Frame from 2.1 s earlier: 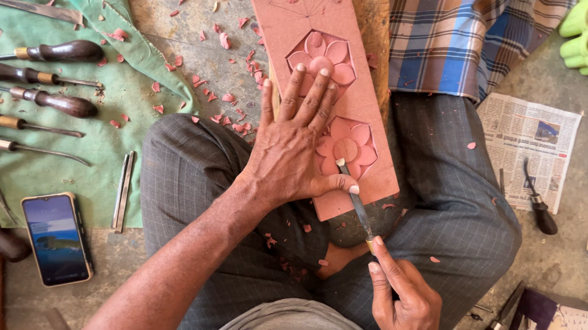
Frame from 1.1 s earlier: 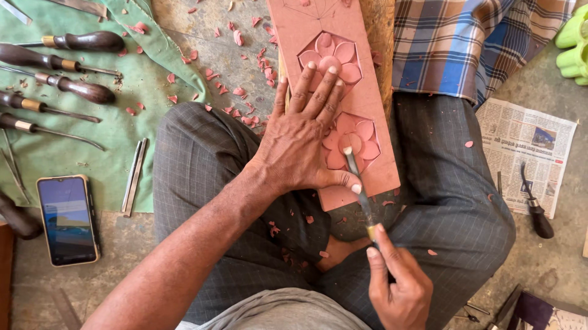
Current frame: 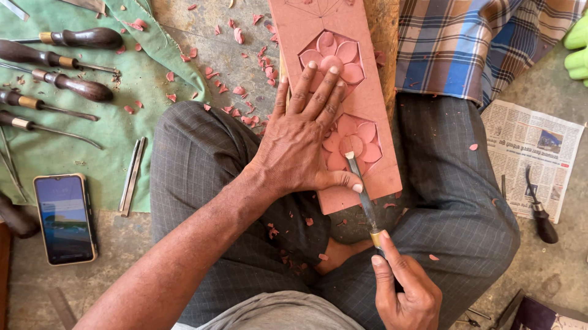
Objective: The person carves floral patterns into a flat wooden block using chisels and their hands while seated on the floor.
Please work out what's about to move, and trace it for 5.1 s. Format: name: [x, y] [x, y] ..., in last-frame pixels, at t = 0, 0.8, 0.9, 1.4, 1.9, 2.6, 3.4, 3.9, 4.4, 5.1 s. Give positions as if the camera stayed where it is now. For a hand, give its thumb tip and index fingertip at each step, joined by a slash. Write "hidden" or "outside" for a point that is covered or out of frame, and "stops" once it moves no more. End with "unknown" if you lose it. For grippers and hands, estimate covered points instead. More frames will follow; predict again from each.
chisel with dark handle and brass collar: [372, 224] [377, 220] [371, 226] [372, 225] [378, 205] [368, 210] [370, 214] [369, 226] [380, 207] [369, 224]
left hand: [360, 195]/[339, 83] [359, 191]/[339, 84] [359, 192]/[338, 84] [362, 184]/[340, 84] [360, 187]/[339, 84] [361, 179]/[342, 83] [361, 170]/[343, 83] [361, 186]/[341, 81] stops
right hand: [376, 258]/[384, 231] [378, 252]/[388, 227] [377, 258]/[386, 232] [377, 258]/[385, 231] [381, 239]/[392, 213] [373, 245]/[383, 219] [376, 248]/[385, 223] [376, 264]/[384, 238] [381, 244]/[391, 219] [372, 256]/[381, 230]

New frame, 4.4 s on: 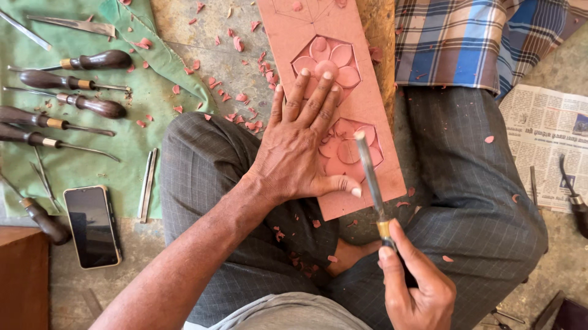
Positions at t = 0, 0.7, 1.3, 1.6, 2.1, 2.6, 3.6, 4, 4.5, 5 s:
chisel with dark handle and brass collar: [381, 215] [370, 232] [371, 234] [371, 233] [367, 219] [370, 235] [373, 234] [369, 224] [369, 225] [367, 211]
left hand: [358, 194]/[332, 90] [356, 193]/[331, 90] [354, 197]/[329, 88] [355, 195]/[330, 88] [356, 188]/[331, 90] [355, 197]/[330, 89] [362, 190]/[339, 84] [364, 178]/[342, 86] [356, 194]/[332, 83] [359, 185]/[334, 86]
right hand: [383, 253]/[393, 227] [375, 266]/[382, 239] [375, 267]/[382, 241] [374, 268]/[382, 244] [368, 253]/[378, 229] [374, 272]/[384, 244] [375, 256]/[381, 239] [374, 257]/[383, 238] [375, 256]/[386, 231] [371, 249]/[381, 224]

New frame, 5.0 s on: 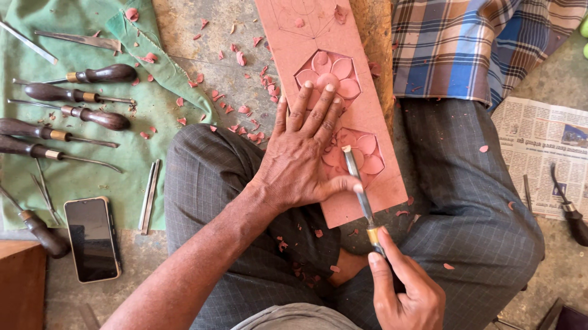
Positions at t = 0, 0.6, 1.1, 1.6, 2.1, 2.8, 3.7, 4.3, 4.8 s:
chisel with dark handle and brass collar: [370, 221] [368, 231] [371, 241] [367, 238] [369, 242] [369, 243] [369, 243] [366, 233] [372, 237]
left hand: [362, 195]/[336, 99] [360, 193]/[334, 98] [357, 207]/[336, 97] [359, 198]/[336, 99] [356, 209]/[336, 100] [358, 206]/[337, 100] [357, 211]/[336, 100] [359, 193]/[334, 99] [359, 206]/[332, 100]
right hand: [376, 259]/[386, 234] [370, 264]/[381, 239] [374, 275]/[383, 250] [368, 271]/[378, 246] [371, 275]/[381, 250] [369, 280]/[379, 254] [374, 276]/[385, 251] [367, 267]/[378, 243] [379, 269]/[389, 244]

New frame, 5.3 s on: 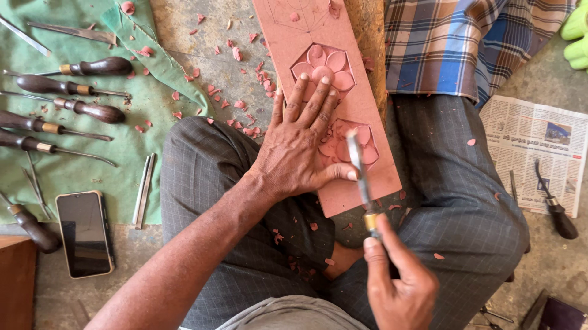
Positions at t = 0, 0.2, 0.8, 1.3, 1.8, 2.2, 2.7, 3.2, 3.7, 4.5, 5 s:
chisel with dark handle and brass collar: [368, 208] [367, 220] [368, 203] [364, 222] [371, 214] [364, 222] [411, 224] [539, 268] [538, 259] [535, 242] [522, 236]
left hand: [356, 183]/[331, 91] [354, 191]/[330, 90] [356, 178]/[333, 89] [357, 185]/[331, 89] [357, 188]/[332, 89] [357, 181]/[333, 88] [370, 180]/[328, 95] [276, 191]/[210, 130] [233, 180]/[161, 122] [215, 9]/outside [342, 170]/[262, 94]
right hand: [370, 244]/[383, 220] [372, 253]/[383, 227] [371, 241]/[383, 216] [369, 258]/[378, 233] [377, 248]/[386, 222] [367, 255]/[376, 229] [404, 257]/[424, 232] [508, 285]/[511, 282] [494, 284]/[486, 289] [493, 250]/[524, 247] [484, 249]/[520, 245]

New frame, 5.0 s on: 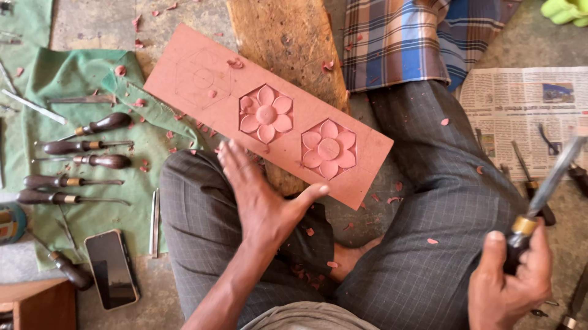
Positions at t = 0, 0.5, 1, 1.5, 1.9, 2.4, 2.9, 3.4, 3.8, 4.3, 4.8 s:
chisel with dark handle and brass collar: [532, 212] [392, 211] [368, 214] [347, 210] [347, 210] [345, 212] [341, 206] [343, 193] [348, 202] [340, 191] [339, 193]
pink wooden block with carved flowers: [265, 114] [277, 78] [271, 78] [278, 79] [282, 75] stops
left hand: [322, 188]/[229, 140] [301, 170]/[250, 78] [292, 160]/[210, 92] [338, 175]/[278, 90] [340, 168]/[277, 87] [334, 164]/[278, 88] [330, 156]/[275, 88] [328, 152]/[275, 91] [330, 158]/[275, 89] [329, 152]/[275, 88] [328, 150]/[274, 87]
right hand: [495, 234]/[532, 222] [388, 244]/[406, 215] [369, 247]/[380, 218] [354, 241]/[358, 215] [355, 243]/[356, 216] [352, 243]/[354, 217] [349, 236]/[351, 211] [350, 221]/[351, 194] [357, 232]/[357, 206] [349, 224]/[351, 197] [348, 224]/[349, 196]

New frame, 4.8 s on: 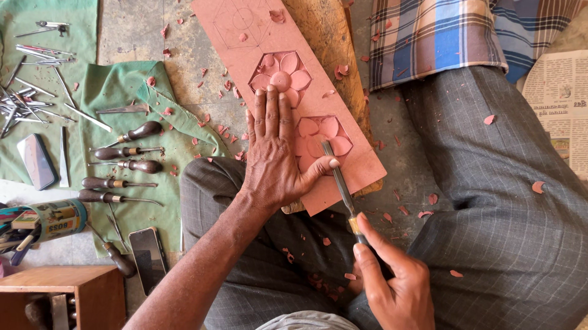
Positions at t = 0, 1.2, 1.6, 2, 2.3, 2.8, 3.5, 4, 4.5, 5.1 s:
chisel with dark handle and brass collar: [352, 211] [353, 213] [356, 218] [351, 205] [358, 217] [358, 213] [358, 219] [357, 210] [362, 217] [352, 213]
left hand: [339, 162]/[278, 93] [337, 162]/[278, 91] [338, 166]/[277, 91] [334, 159]/[275, 93] [338, 165]/[276, 92] [336, 163]/[276, 93] [338, 168]/[273, 91] [337, 164]/[273, 93] [339, 176]/[273, 92] [336, 166]/[273, 92]
right hand: [360, 248]/[363, 215] [362, 253]/[364, 219] [366, 258]/[365, 221] [363, 245]/[362, 210] [370, 257]/[368, 219] [371, 252]/[368, 217] [371, 258]/[369, 223] [372, 247]/[368, 213] [374, 254]/[376, 219] [360, 250]/[363, 217]

